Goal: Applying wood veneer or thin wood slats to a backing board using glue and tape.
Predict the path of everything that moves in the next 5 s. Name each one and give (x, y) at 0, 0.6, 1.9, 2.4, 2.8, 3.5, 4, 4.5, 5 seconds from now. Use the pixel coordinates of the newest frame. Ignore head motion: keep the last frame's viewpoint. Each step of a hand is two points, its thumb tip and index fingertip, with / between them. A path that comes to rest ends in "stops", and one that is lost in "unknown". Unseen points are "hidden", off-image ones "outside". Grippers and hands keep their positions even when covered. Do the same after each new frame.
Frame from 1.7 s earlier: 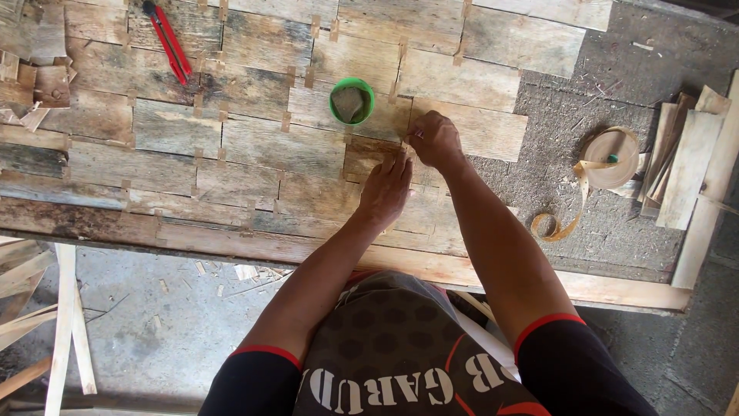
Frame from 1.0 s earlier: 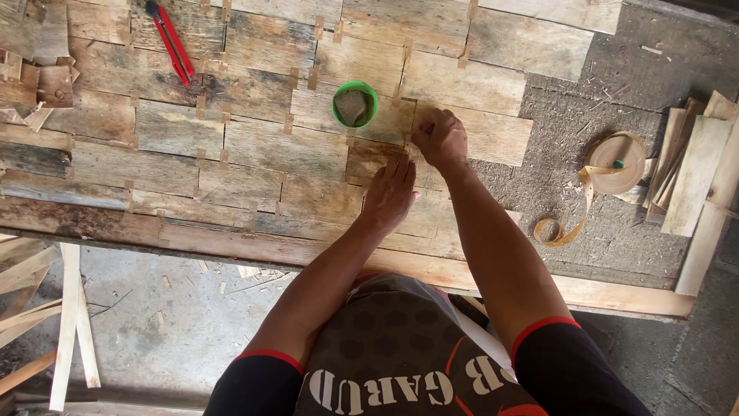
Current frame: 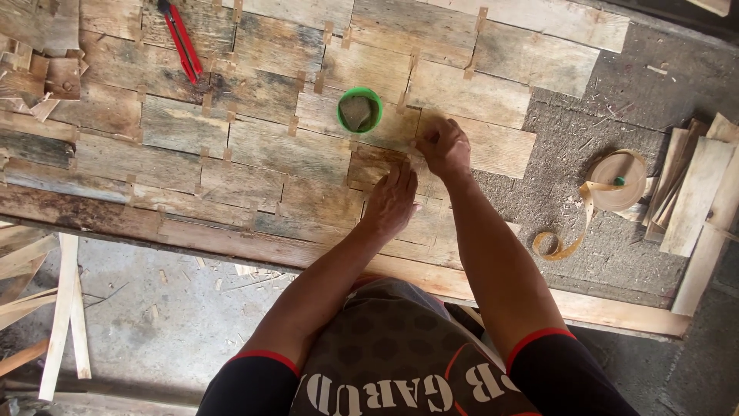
small brown tape strip: hidden hidden hidden hidden hidden (336, 201) (327, 146) (330, 113) (344, 114)
left hand: (420, 208)/(410, 168) (418, 213)/(410, 169) (309, 274)/(296, 269) (307, 280)/(290, 270) (308, 284)/(298, 281) (334, 194)/(336, 191) (317, 138)/(319, 140) (317, 109)/(310, 102) (340, 107)/(318, 96)
right hand: (413, 144)/(426, 134) (412, 142)/(428, 136) (408, 163)/(427, 135) (394, 218)/(394, 205) (364, 224)/(366, 214) (343, 202)/(340, 198) (336, 148)/(336, 144) (344, 119)/(351, 112) (349, 120)/(359, 117)

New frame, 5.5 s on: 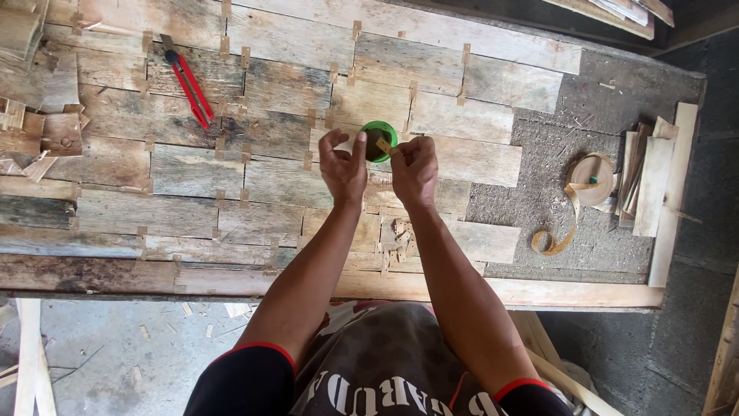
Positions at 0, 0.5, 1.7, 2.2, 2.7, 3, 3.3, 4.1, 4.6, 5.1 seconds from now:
small brown tape strip: (385, 146) (379, 150) (374, 159) (432, 159) (431, 143) stops
left hand: (368, 137)/(343, 131) (371, 149)/(358, 127) (363, 164)/(346, 155) (409, 193)/(398, 186) (445, 191)/(438, 173) (449, 182)/(440, 158) (449, 178)/(437, 151) (448, 181)/(434, 150) (449, 182)/(435, 149) (454, 183)/(440, 145)
right hand: (396, 151)/(406, 150) (389, 151)/(400, 143) (391, 168)/(395, 155) (440, 158)/(437, 162) (434, 135)/(436, 133) (433, 132)/(435, 132) (433, 131)/(434, 133) (428, 128)/(441, 129) (430, 127)/(446, 127) (430, 139)/(447, 126)

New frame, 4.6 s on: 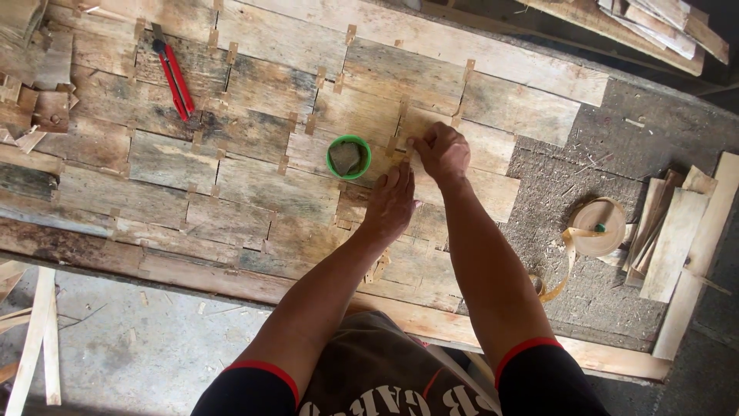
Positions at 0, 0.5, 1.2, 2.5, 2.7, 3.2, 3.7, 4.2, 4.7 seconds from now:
green cup with sponge: (348, 157) (348, 157) (348, 157) (348, 157) (348, 157) (348, 157) (348, 157) (348, 157) (343, 123)
left hand: (420, 203)/(408, 166) (422, 206)/(410, 163) (412, 219)/(399, 180) (259, 284)/(251, 255) (259, 282)/(251, 254) (254, 290)/(232, 268) (227, 270)/(206, 262) (362, 180)/(303, 139) (362, 136)/(321, 104)
right hand: (410, 139)/(429, 142) (408, 152)/(427, 142) (409, 163)/(427, 139) (394, 319)/(399, 316) (397, 321)/(401, 319) (435, 309)/(440, 305) (443, 311)/(445, 305) (434, 323)/(438, 316) (433, 323)/(437, 317)

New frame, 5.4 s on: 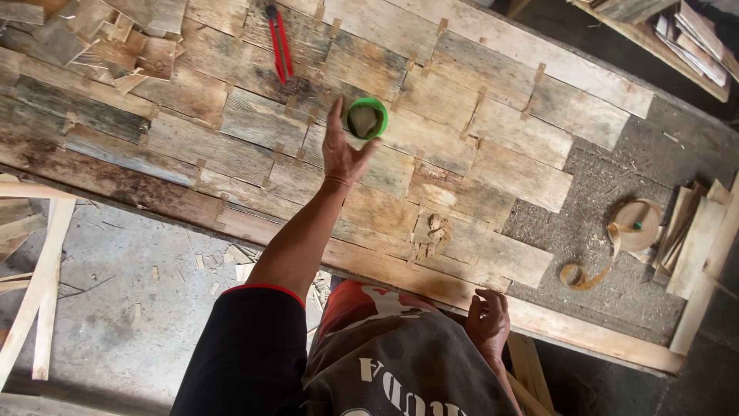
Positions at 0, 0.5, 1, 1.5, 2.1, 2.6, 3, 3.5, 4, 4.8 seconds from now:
green cup with sponge: (366, 119) (351, 123) stops
red utility knife: (279, 42) (271, 33) (241, 34) (419, 256) (491, 292) (512, 261) (512, 264) (530, 281) (529, 272) (515, 265)
left hand: (376, 131)/(335, 96) (279, 65)/(268, 61) (247, 55)/(249, 56) (392, 260)/(389, 257) (424, 328)/(415, 310) (429, 322)/(443, 292) (438, 331)/(445, 294) (433, 327)/(439, 286) (434, 328)/(440, 284) (440, 338)/(443, 290)
right hand: (476, 298)/(477, 293) (475, 296)/(476, 292) (473, 283)/(476, 278) (416, 267)/(411, 250) (462, 277)/(458, 277) (484, 252)/(490, 250) (482, 253)/(487, 251) (507, 257)/(506, 257) (497, 257)/(502, 253) (484, 253)/(493, 250)

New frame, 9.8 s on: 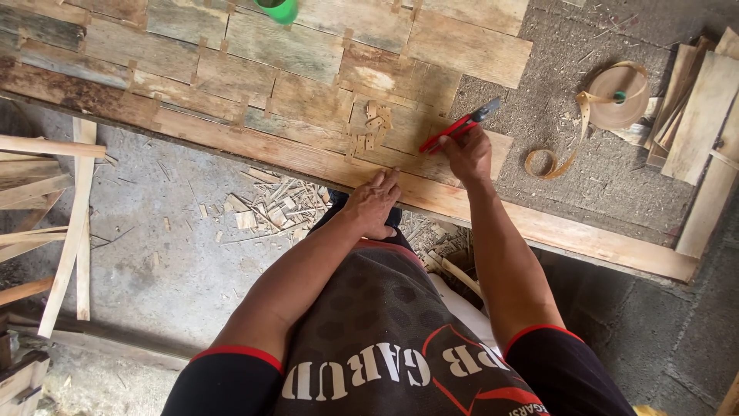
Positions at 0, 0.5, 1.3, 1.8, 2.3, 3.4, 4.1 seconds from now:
red utility knife: (460, 126) (475, 103) (477, 104) (487, 101) (483, 101) (478, 103) (469, 109)
right hand: (444, 137)/(455, 132) (459, 106)/(472, 104) (455, 111)/(466, 108) (464, 100)/(476, 101) (461, 101)/(474, 97) (459, 108)/(471, 106) (446, 117)/(453, 114)

